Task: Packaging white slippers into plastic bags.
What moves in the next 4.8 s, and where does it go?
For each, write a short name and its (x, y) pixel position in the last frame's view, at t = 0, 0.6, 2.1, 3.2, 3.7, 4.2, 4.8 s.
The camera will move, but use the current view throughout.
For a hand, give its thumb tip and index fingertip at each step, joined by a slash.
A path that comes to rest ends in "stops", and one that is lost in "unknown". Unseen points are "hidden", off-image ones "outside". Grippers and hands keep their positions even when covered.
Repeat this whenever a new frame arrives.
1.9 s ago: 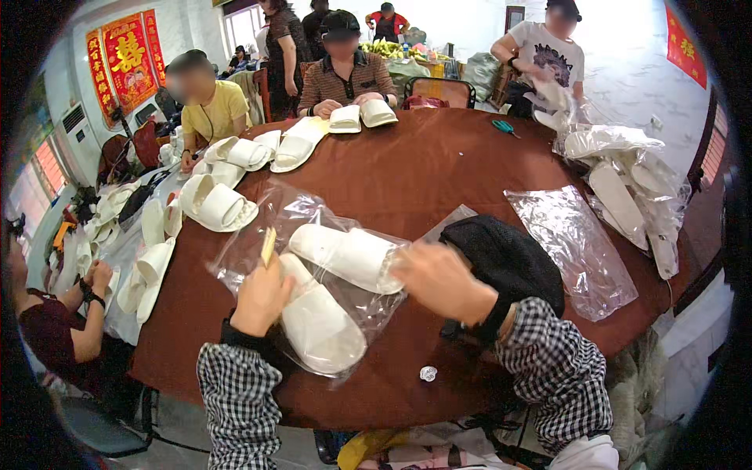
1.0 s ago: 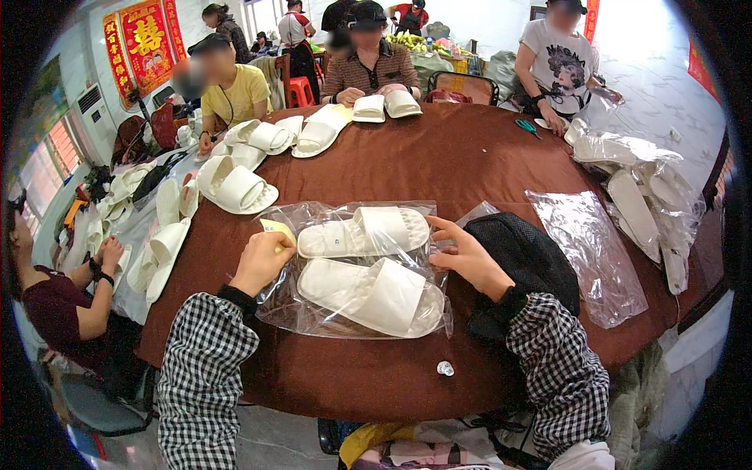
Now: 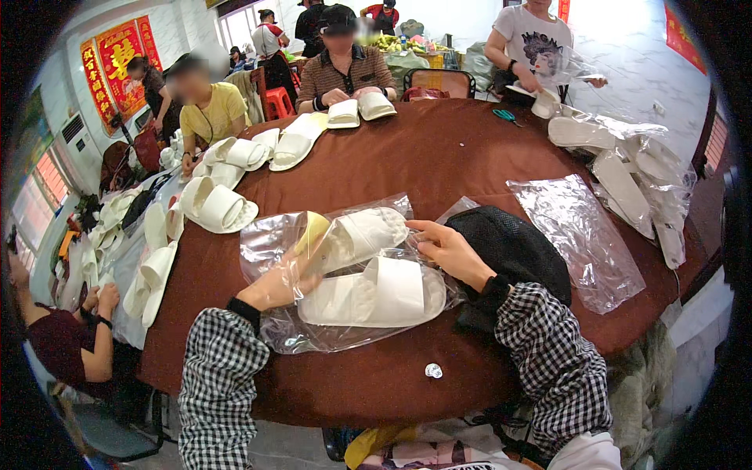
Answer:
white slipper: (356, 237) (360, 223) (362, 201) (496, 170) (380, 268) (376, 265) (366, 257)
white slipper: (374, 294) (393, 280) (389, 261) (511, 222) (349, 312) (341, 318) (341, 318)
clear plastic bag: (335, 274) (355, 257) (383, 233) (625, 208) (588, 236) (574, 244) (574, 244)
yellow sticker sheet: (310, 231) (330, 230) (331, 204) (490, 159) (349, 248) (304, 216) (312, 229)
left hand: (327, 287)/(325, 234) (368, 251)/(371, 243) (346, 234)/(351, 222) (496, 188)/(504, 182) (345, 291)/(367, 278) (310, 271)/(324, 226) (317, 282)/(319, 244)
right hand: (419, 247)/(408, 225) (426, 216)/(413, 201) (483, 228)/(452, 199) (673, 242)/(673, 230) (624, 268)/(629, 255) (593, 276)/(590, 252) (451, 321)/(441, 300)

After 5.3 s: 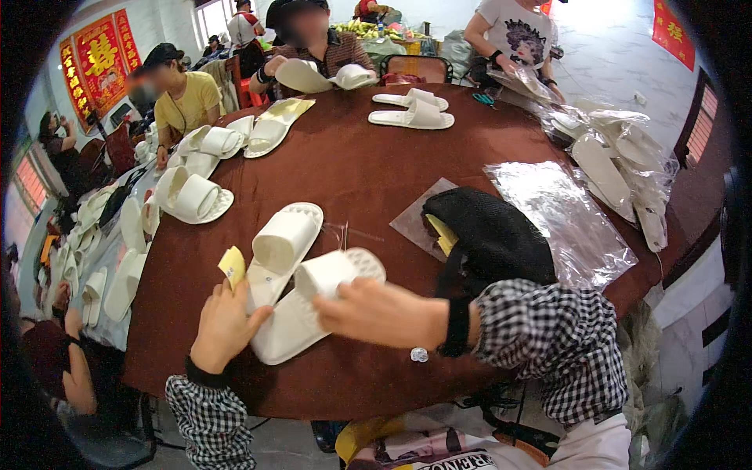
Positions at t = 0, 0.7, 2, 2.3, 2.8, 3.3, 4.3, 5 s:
white slipper: (277, 251) (293, 259) (293, 259) (293, 259) (293, 259) (293, 259) (301, 276) (307, 277)
white slipper: (315, 303) (367, 261) stops
yellow sticker sheet: (233, 266) (305, 205) (360, 266) (360, 265) (353, 241) (261, 205) (262, 193) (259, 199)
small size sticker: hidden hidden (353, 259) (355, 259) (367, 265) (377, 270) (376, 269) (370, 273)
left hand: (263, 311)/(240, 283) (305, 227)/(317, 203) (354, 270)/(345, 246) (354, 269)/(346, 248) (332, 253)/(321, 233) (249, 225)/(253, 206) (288, 260)/(270, 198) (284, 259)/(265, 204)
right hand: (347, 321)/(335, 314) (400, 247)/(381, 235) (371, 263)/(369, 251) (371, 264)/(375, 253) (377, 259)/(382, 249) (381, 268)/(383, 262) (378, 261)/(379, 253) (373, 263)/(379, 253)

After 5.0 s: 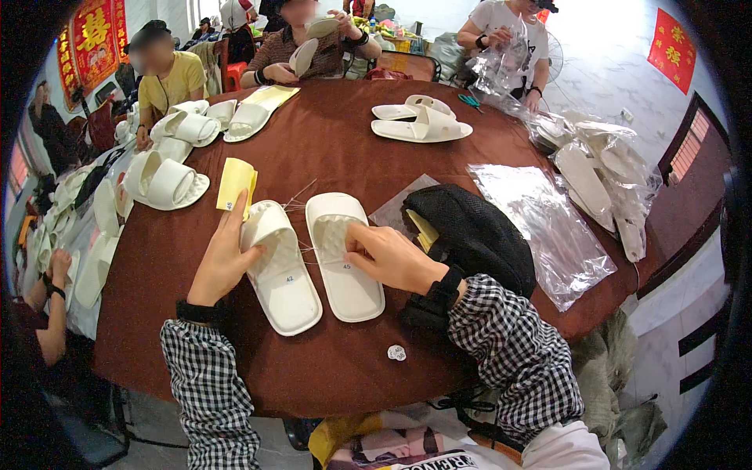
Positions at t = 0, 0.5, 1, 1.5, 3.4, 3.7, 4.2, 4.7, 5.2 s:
white slipper: (282, 268) (284, 267) (281, 269) (283, 267) (136, 241) (120, 235) (122, 217) (121, 208) hidden
white slipper: (344, 256) (344, 256) (344, 256) (344, 256) (136, 283) (127, 267) (114, 255) (110, 250) hidden
yellow sticker sheet: (237, 184) (241, 184) (241, 184) (243, 183) (140, 239) (130, 233) (103, 229) (198, 208) (377, 244)
left hand: (259, 249)/(243, 190) (260, 249)/(246, 189) (263, 252)/(247, 187) (266, 251)/(249, 187) (184, 278)/(149, 246) (156, 274)/(137, 240) (115, 263)/(111, 232) (192, 242)/(195, 218) (360, 256)/(370, 245)
right hand: (350, 257)/(357, 247) (351, 263)/(357, 252) (379, 283)/(352, 266) (385, 280)/(358, 266) (352, 283)/(339, 277) (346, 277)/(334, 273) (340, 278)/(330, 276) (343, 269)/(331, 265) (453, 245)/(460, 227)

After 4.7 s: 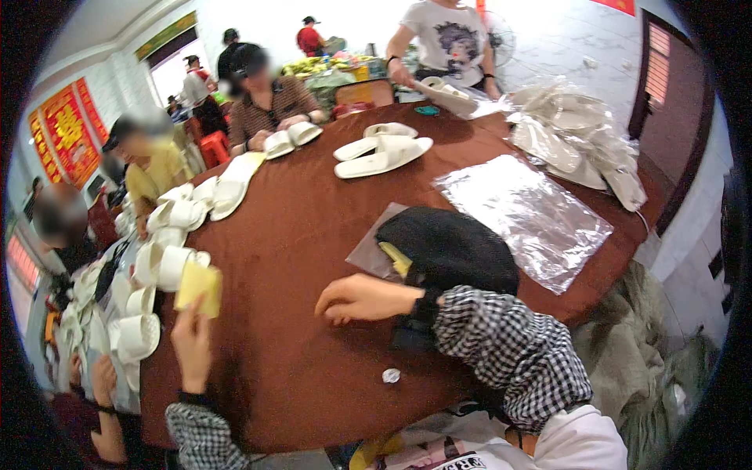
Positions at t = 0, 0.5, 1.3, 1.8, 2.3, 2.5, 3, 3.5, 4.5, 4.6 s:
yellow sticker sheet: (200, 288) (350, 284) (389, 253) (403, 255) hidden hidden hidden hidden hidden hidden
black mesh pouch: (450, 250) (441, 250) (454, 247) (428, 238) (424, 252) (419, 238) stops
left hand: (202, 317)/(199, 297) (337, 298)/(345, 285) (380, 265)/(389, 251) (399, 265)/(405, 251) (341, 306)/(352, 291) (332, 300)/(343, 286) (339, 266)/(339, 255) (380, 306)/(393, 284) (376, 323)/(380, 322) (377, 323)/(382, 325)
right hand: (329, 312)/(319, 310) (423, 264)/(426, 245) (444, 217)/(453, 213) (404, 211)/(412, 201) (384, 258)/(398, 247) (366, 206)/(374, 213) (327, 217)/(330, 211) (342, 299)/(336, 289) (335, 331)/(330, 321) (334, 331)/(329, 322)

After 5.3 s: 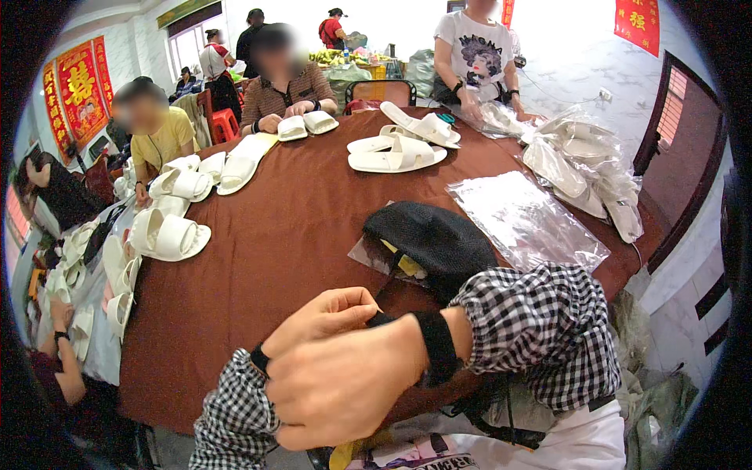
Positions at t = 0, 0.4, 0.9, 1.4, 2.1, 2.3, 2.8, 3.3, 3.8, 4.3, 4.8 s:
black wrist camera with strap and cable: (429, 347) (391, 304) (374, 291) (368, 301) (376, 305) (377, 308) (376, 308) (219, 196) (171, 182) (262, 243) (309, 234)
left hand: (374, 310)/(375, 322) (365, 294)/(371, 273) (375, 294)/(379, 273) (363, 290)/(371, 280) (389, 297)/(388, 285) (388, 298)/(392, 289) (374, 303)/(382, 287) (224, 220)/(214, 183) (185, 209)/(165, 184) (251, 260)/(254, 235) (297, 244)/(302, 223)
right hand: (321, 416)/(315, 403) (254, 267)/(248, 265) (276, 239)/(271, 238) (348, 265)/(330, 223) (387, 284)/(375, 236) (407, 296)/(390, 265) (454, 363)/(439, 320) (508, 392)/(507, 365) (582, 350)/(578, 349) (384, 290)/(358, 290) (366, 279)/(360, 271)

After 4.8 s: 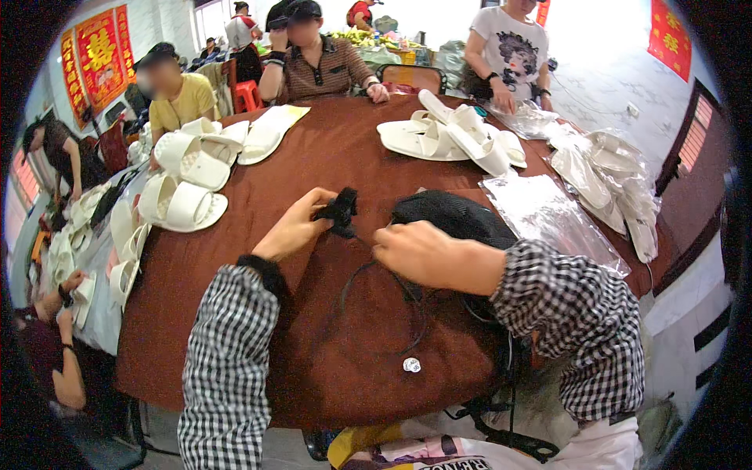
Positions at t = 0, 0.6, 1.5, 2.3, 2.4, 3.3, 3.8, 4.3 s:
black wrist camera with strap and cable: (341, 213) (318, 256) stops
black wrist camera with strap and cable: hidden (271, 286) (312, 335) (276, 318) (264, 303) (246, 271) (290, 237) (278, 252)
left hand: (328, 222)/(335, 201) (323, 227)/(315, 183) (305, 272)/(321, 244) (336, 161)/(360, 152) (305, 149)/(324, 141) (280, 184)/(286, 179) (302, 161)/(316, 138) (280, 197)/(259, 130)
right hand: (397, 266)/(391, 257) (284, 273)/(271, 261) (271, 271)/(274, 250) (268, 294)/(262, 295) (277, 263)/(273, 262) (246, 274)/(252, 259) (289, 214)/(297, 218) (272, 221)/(275, 224)

